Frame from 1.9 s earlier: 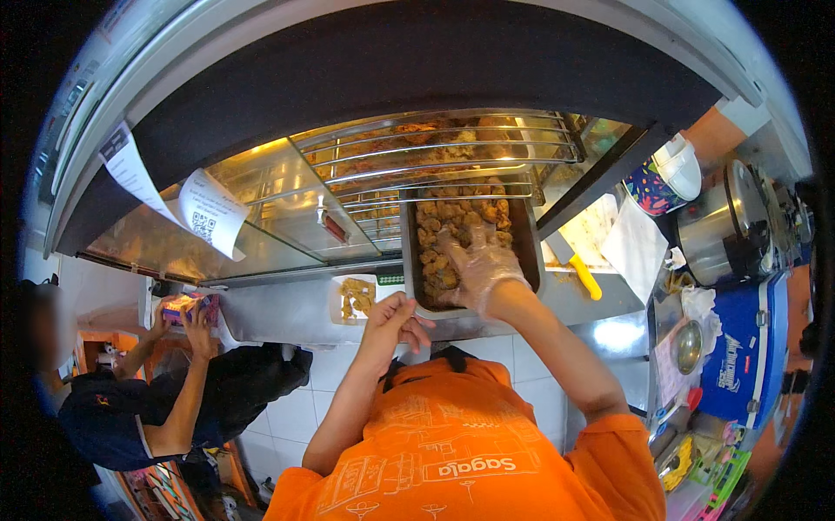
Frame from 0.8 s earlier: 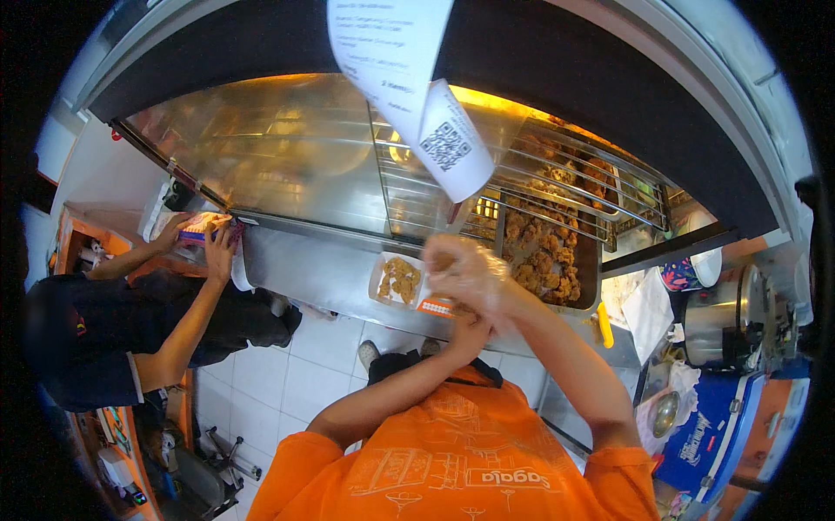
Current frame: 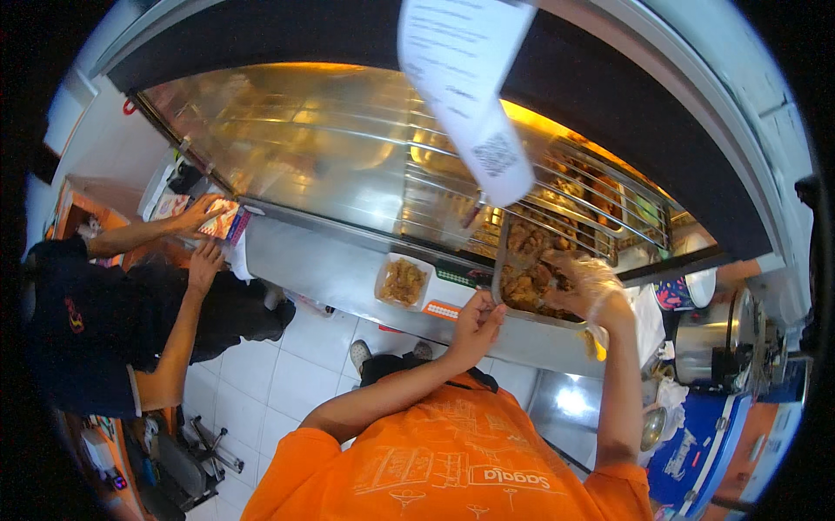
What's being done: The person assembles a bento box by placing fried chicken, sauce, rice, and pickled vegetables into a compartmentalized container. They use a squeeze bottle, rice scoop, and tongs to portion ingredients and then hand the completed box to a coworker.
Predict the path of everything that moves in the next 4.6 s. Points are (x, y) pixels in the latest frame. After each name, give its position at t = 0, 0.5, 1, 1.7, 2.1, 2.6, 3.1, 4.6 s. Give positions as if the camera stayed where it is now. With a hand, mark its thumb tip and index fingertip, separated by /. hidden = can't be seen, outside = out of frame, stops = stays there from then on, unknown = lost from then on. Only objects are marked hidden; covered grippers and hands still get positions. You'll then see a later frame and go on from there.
metal tray of fried chicken: (541, 267) (541, 268) (545, 262) (552, 268) (557, 266) (540, 260) (559, 217) hidden
handful of fried chicken pieces: hidden (552, 275) (519, 285) (442, 262) (402, 269) hidden hidden hidden
sliding glass warmer door: (444, 180) (444, 180) (444, 180) (444, 180) (444, 180) (444, 180) (444, 180) (481, 191)
left hand: (503, 308)/(497, 311) (500, 312)/(495, 316) (505, 312)/(494, 317) (513, 322)/(510, 315) (516, 323)/(513, 304) (501, 301)/(494, 304) (486, 291)/(456, 240) (438, 326)/(438, 304)
right hand: (551, 294)/(549, 262) (554, 285)/(551, 264) (522, 304)/(517, 282) (432, 279)/(429, 267) (410, 279)/(406, 271) (538, 281)/(537, 258) (541, 282)/(566, 252) (504, 330)/(505, 297)

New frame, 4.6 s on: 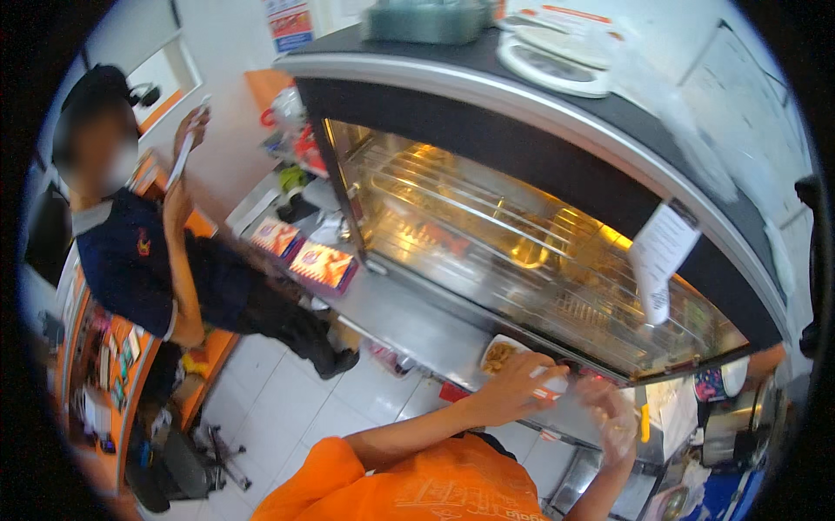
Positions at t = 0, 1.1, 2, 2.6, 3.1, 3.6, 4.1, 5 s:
yellow-handled knife: (645, 412) (626, 398) hidden hidden hidden hidden (640, 410) (640, 410)
left hand: (553, 398)/(556, 380) (580, 391)/(584, 396) (496, 457)/(489, 452) (382, 429)/(387, 433) (375, 438)/(382, 446) (368, 451)/(370, 451) (369, 446)/(370, 446) (478, 430)/(468, 428)
right hand: (596, 404)/(595, 380) (621, 418)/(633, 406) (613, 384)/(621, 376) (477, 392)/(479, 382) (479, 450)/(481, 443) (474, 457)/(474, 456) (478, 472)/(480, 473) outside

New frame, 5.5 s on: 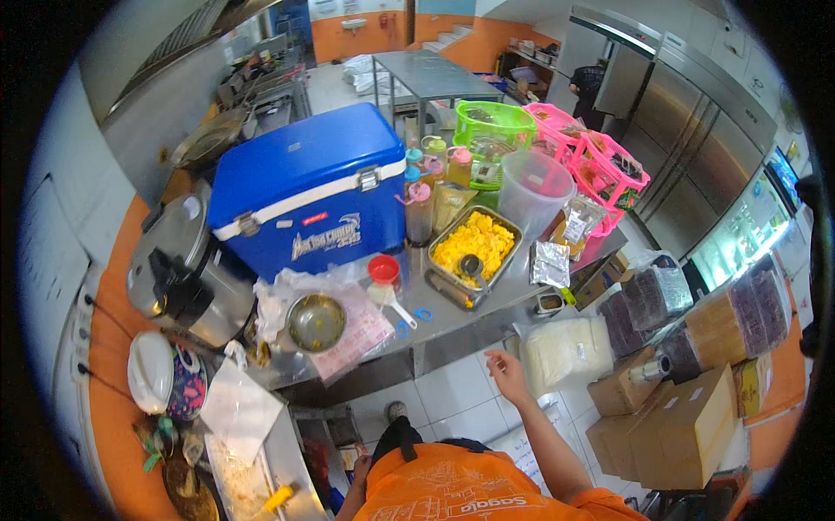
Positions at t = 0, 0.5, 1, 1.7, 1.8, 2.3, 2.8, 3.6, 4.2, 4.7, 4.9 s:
squeeze bottle with yellow-green cap: (434, 154) (434, 154) (434, 154) (425, 159) (431, 141) (411, 148) outside outside outside outside outside
left hand: (370, 455)/(373, 458) (371, 432)/(375, 438) (411, 436)/(409, 440) (420, 413)/(415, 418) (410, 398)/(401, 400) (388, 358)/(338, 340) outside outside outside outside outside
right hand: (489, 362)/(486, 356) (469, 194)/(469, 187) (458, 143)/(457, 136) (430, 166)/(418, 143) (430, 144)/(418, 116) (460, 118)/(364, 71) outside outside outside outside outside

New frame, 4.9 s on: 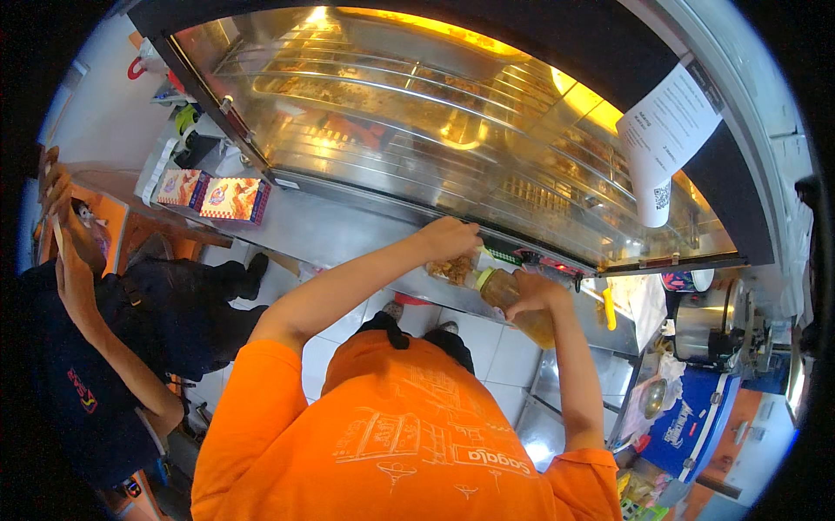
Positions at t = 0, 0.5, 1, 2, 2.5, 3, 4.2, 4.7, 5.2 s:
squeeze bottle with yellow-green cap: (518, 307) (510, 295) (512, 283) (516, 300) (515, 286) (522, 307) (514, 300) (507, 296) (511, 303)
left hand: (473, 255)/(473, 246) (454, 250)/(455, 244) (464, 238)/(460, 234) (466, 252)/(467, 247) (470, 237)/(469, 230) (474, 259)/(473, 254) (471, 251)/(471, 247) (472, 245)/(467, 241) (474, 254)/(471, 250)
right hand: (509, 320)/(514, 285) (505, 311)/(512, 270) (504, 301)/(515, 259) (509, 318)/(518, 276) (506, 302)/(517, 259) (515, 323)/(524, 280) (508, 318)/(517, 277) (501, 314)/(514, 271) (503, 321)/(515, 280)

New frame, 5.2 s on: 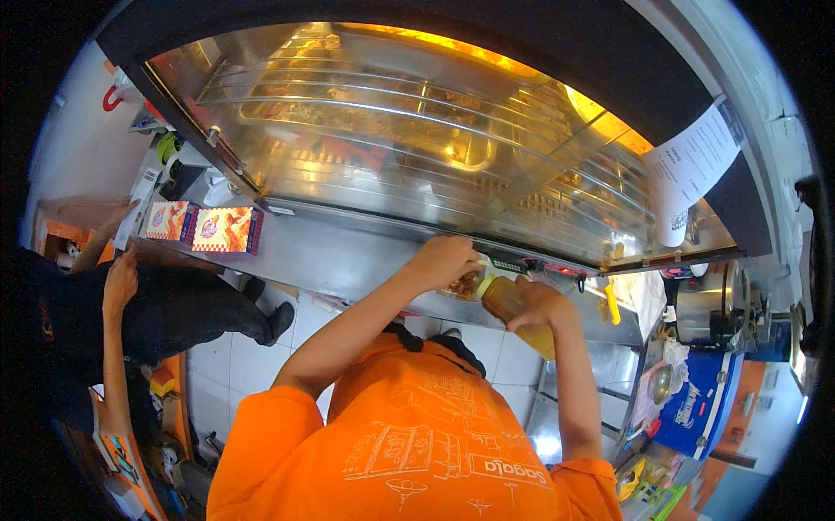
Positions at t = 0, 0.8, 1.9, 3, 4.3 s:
squeeze bottle with yellow-green cap: (518, 314) (500, 324) (630, 483) (556, 336) (532, 310)
left hand: (478, 269)/(473, 265) (478, 277)/(472, 274) (574, 407)/(584, 401) (521, 301)/(529, 289) (536, 305)/(545, 289)
right hand: (512, 332)/(519, 289) (492, 342)/(502, 300) (633, 471)/(630, 488) (544, 350)/(534, 305) (506, 325)/(523, 281)

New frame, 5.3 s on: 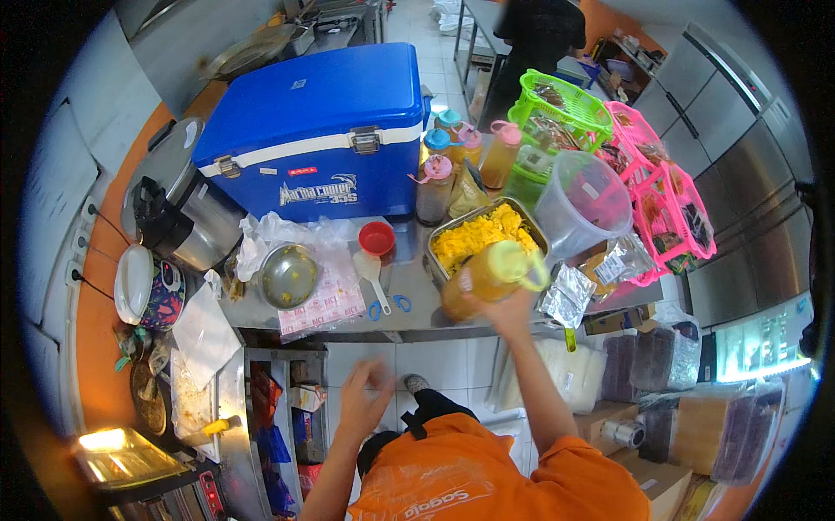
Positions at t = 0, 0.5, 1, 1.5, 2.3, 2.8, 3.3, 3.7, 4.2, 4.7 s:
squeeze bottle with yellow-green cap: (488, 279) (420, 280) (425, 278) (419, 283) (526, 179) hidden hidden hidden hidden hidden
left hand: (392, 383)/(379, 355) (429, 303)/(400, 272) (440, 299)/(410, 272) (437, 300)/(408, 278) (452, 317)/(446, 303) (387, 486)/(382, 487) outside outside outside outside
right hand: (463, 299)/(492, 263) (416, 300)/(447, 257) (439, 269)/(436, 258) (423, 272)/(425, 267) (511, 180)/(547, 166) (475, 139)/(485, 133) (342, 336)/(339, 330) (244, 498)/(249, 490) outside/(237, 509) outside

